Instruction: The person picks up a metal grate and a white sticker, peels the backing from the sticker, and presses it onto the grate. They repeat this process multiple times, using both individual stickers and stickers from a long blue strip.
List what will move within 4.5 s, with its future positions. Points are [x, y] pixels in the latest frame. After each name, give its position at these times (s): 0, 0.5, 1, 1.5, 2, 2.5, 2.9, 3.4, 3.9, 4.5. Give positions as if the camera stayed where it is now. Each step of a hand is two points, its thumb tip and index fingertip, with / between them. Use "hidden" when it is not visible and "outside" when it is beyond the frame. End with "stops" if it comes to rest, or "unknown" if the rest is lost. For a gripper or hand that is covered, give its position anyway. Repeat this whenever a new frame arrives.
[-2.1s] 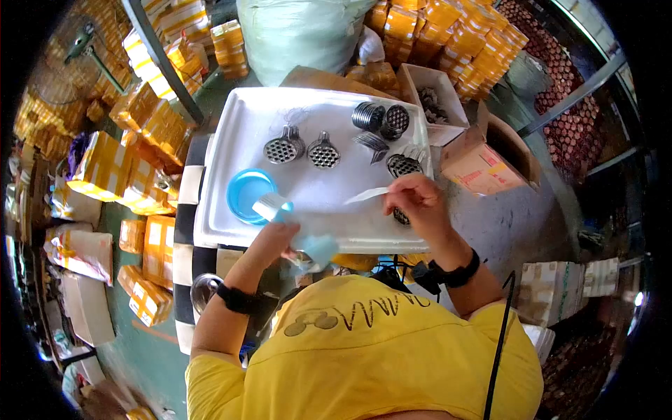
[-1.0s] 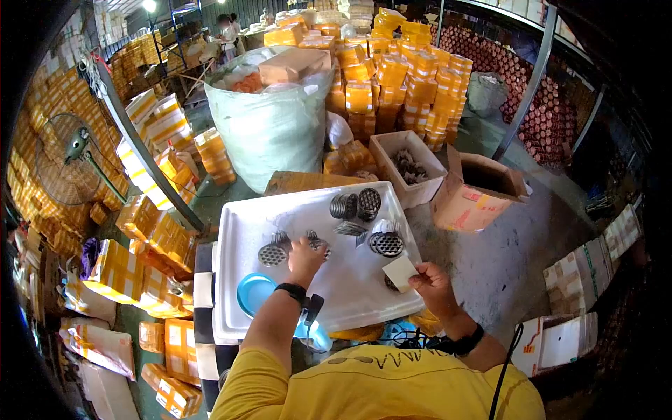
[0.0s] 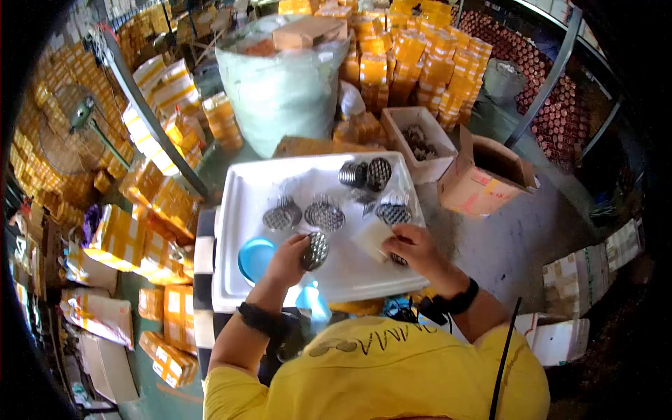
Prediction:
round metal grate: [314, 251] [321, 279] [331, 289] [335, 293] [332, 291] [330, 288] [333, 290] [336, 298] [335, 284] [333, 282]
white sticker: [374, 238] [339, 244] [346, 249] [342, 261] [337, 257] [337, 254] [335, 259] [339, 265] [324, 251] [321, 250]
left hand: [308, 241]/[313, 237] [315, 264]/[321, 259] [330, 275]/[334, 263] [335, 277]/[342, 265] [331, 273]/[337, 267] [323, 265]/[332, 264] [327, 267]/[333, 266] [336, 275]/[341, 274] [318, 271]/[326, 263] [319, 268]/[326, 263]
right hand: [385, 247]/[383, 247] [350, 247]/[341, 240] [357, 247]/[346, 235] [351, 262]/[336, 249] [351, 258]/[336, 244] [347, 256]/[333, 242] [347, 265]/[326, 241] [353, 268]/[342, 268] [331, 251]/[331, 242] [325, 251]/[325, 244]

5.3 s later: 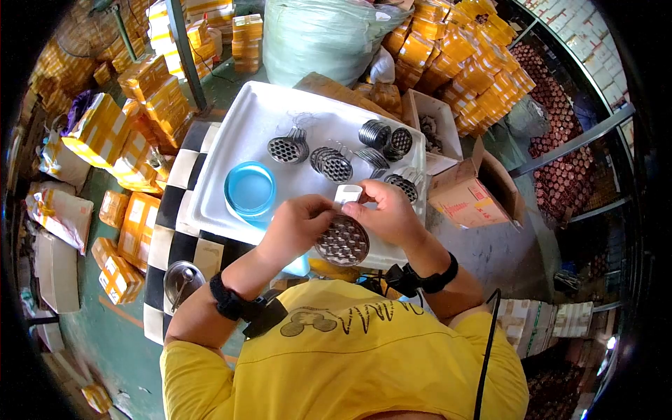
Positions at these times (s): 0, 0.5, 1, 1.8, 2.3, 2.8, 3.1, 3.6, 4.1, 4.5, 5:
round metal grate: [341, 240] [343, 238] [338, 244] [340, 249] [330, 248] [345, 248] [350, 238] [341, 238] [334, 261] [381, 250] [399, 231]
white sticker: [349, 194] [350, 194] [339, 201] [347, 205] [325, 206] [341, 200] [350, 197] [340, 200] [342, 228] [378, 225] [415, 221]
left hand: [333, 214]/[332, 216] [336, 211]/[335, 214] [337, 211]/[333, 200] [339, 212]/[334, 209] [328, 222]/[320, 219] [341, 220]/[336, 215] [347, 205]/[346, 200] [337, 200]/[340, 203] [330, 234]/[326, 231] [311, 214]/[313, 211] [290, 239]/[284, 210]
right hand: [346, 208]/[345, 196] [346, 203]/[348, 197] [335, 214]/[353, 209] [345, 212]/[352, 208] [326, 205]/[335, 202] [341, 207]/[346, 202] [351, 212]/[351, 210] [350, 212]/[349, 216] [346, 244]/[345, 234] [392, 238]/[389, 232] [349, 237]/[349, 230]

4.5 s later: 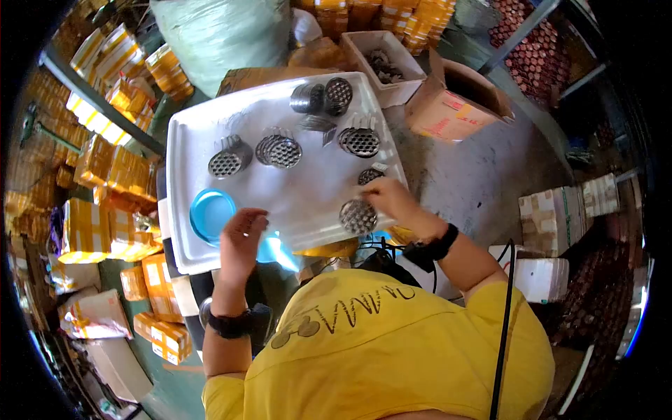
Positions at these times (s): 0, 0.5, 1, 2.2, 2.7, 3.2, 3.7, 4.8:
long blue sticker strip: [277, 250] [277, 250] [279, 233] [292, 237] [280, 232] [249, 230] stops
round metal grate: [358, 216] [370, 187] [370, 187] [370, 187] [370, 187] [370, 187] [370, 187] hidden
white sticker: [336, 197] [378, 173] [378, 173] [378, 173] hidden hidden hidden hidden
round metal grate: [285, 152] [285, 152] [285, 152] [285, 152] [285, 152] [285, 152] [274, 156] [298, 242]
white sticker: hidden hidden hidden [269, 219] [308, 192] [371, 173] [389, 159] [300, 206]
left hand: [262, 220]/[264, 215] [264, 246]/[245, 223] [236, 217]/[250, 205] [248, 201]/[266, 198] [259, 215]/[260, 215] [282, 155]/[269, 150] [262, 155]/[262, 151] [291, 227]/[299, 212]
right hand: [365, 199]/[360, 193] [313, 222]/[313, 214] [265, 221]/[262, 223] [275, 208]/[272, 202] [323, 184]/[325, 179] [387, 178]/[392, 157] [401, 167]/[398, 161] [312, 203]/[298, 189]

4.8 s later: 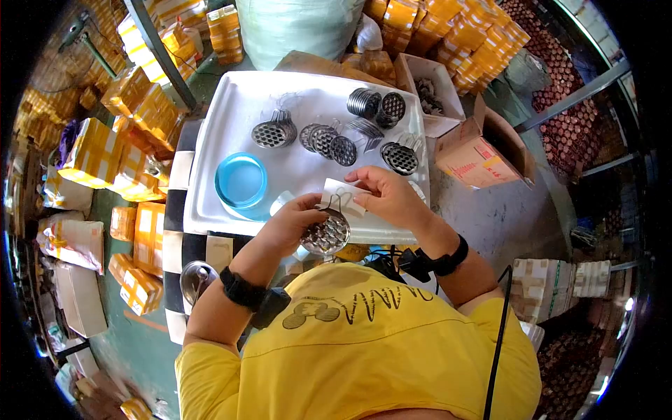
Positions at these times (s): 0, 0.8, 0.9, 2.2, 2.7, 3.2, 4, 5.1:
round metal grate: [324, 231] [322, 235] [316, 237] [335, 236] [342, 236] [343, 236] [344, 232] [338, 253]
white sticker: [343, 197] [343, 207] [339, 210] [336, 204] [340, 202] [341, 200] [345, 186] [339, 219]
left hand: [326, 214]/[336, 202] [321, 215]/[330, 209] [318, 218]/[327, 212] [328, 215]/[338, 212] [327, 216]/[337, 211] [335, 212]/[340, 211] [333, 209]/[338, 208] [342, 238]/[346, 234]
right hand: [356, 198]/[346, 180] [359, 216]/[346, 184] [371, 202]/[359, 168] [354, 206]/[358, 197] [352, 195]/[357, 188] [352, 192]/[356, 183] [339, 199]/[341, 190] [350, 221]/[350, 212]

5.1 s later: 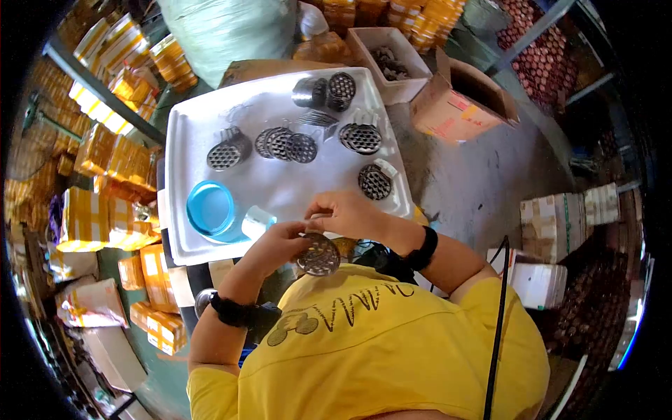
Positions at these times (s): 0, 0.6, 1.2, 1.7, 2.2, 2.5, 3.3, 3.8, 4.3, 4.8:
long blue sticker strip: [258, 223] [258, 223] [267, 224] [295, 231] [280, 237] [283, 237] [280, 248] stops
round metal grate: [317, 254] [365, 205] [378, 195] [378, 195] [378, 195] [378, 195] [378, 195] [378, 195] hidden hidden
white sticker: [313, 218] [349, 195] [384, 172] [384, 172] [384, 172] [384, 172] hidden hidden hidden hidden
round metal grate: [301, 148] [301, 148] [301, 148] [301, 148] [301, 148] [301, 148] [301, 148] [302, 150] [306, 221] [289, 237]
white sticker: hidden hidden hidden [266, 217] [271, 228] [271, 228] [365, 167] [407, 196] [332, 180] [298, 205]
left hand: [313, 240]/[317, 234] [280, 202]/[285, 195] [234, 214]/[243, 216] [255, 211]/[268, 210] [252, 214]/[266, 214] [250, 217]/[262, 217] [263, 192]/[253, 197] [304, 142]/[292, 134] [303, 203]/[309, 196] [282, 223]/[289, 210]
right hand: [314, 223]/[313, 213] [377, 184]/[377, 178] [270, 235]/[270, 225] [272, 213]/[271, 193] [276, 218]/[274, 209] [278, 218]/[276, 213] [378, 181]/[386, 172] [420, 207]/[419, 199] [349, 184]/[342, 173] [312, 204]/[299, 194]

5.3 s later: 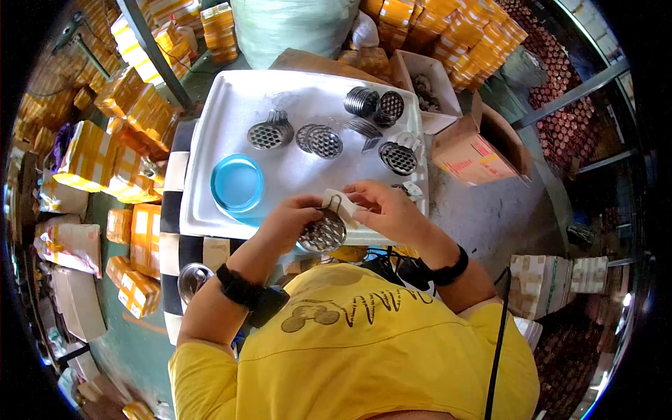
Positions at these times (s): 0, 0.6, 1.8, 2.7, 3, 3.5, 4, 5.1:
round metal grate: [322, 230] [322, 241] [336, 228] [336, 229] [336, 231] [335, 225] [340, 229] [409, 215]
white sticker: [342, 206] [342, 213] [336, 194] [339, 188] [341, 187] [339, 188] [343, 194] [418, 196]
left hand: [321, 214]/[331, 207] [323, 224]/[336, 218] [329, 209]/[335, 205] [327, 205]/[334, 203] [329, 208]/[335, 206] [328, 209]/[334, 200] [333, 216]/[339, 205] [304, 197]/[309, 189]
right hand: [357, 215]/[346, 192] [365, 220]/[349, 218] [341, 194]/[343, 185] [334, 199]/[336, 186] [334, 198]/[337, 187] [334, 196]/[338, 190] [340, 205]/[342, 196] [421, 203]/[425, 193]

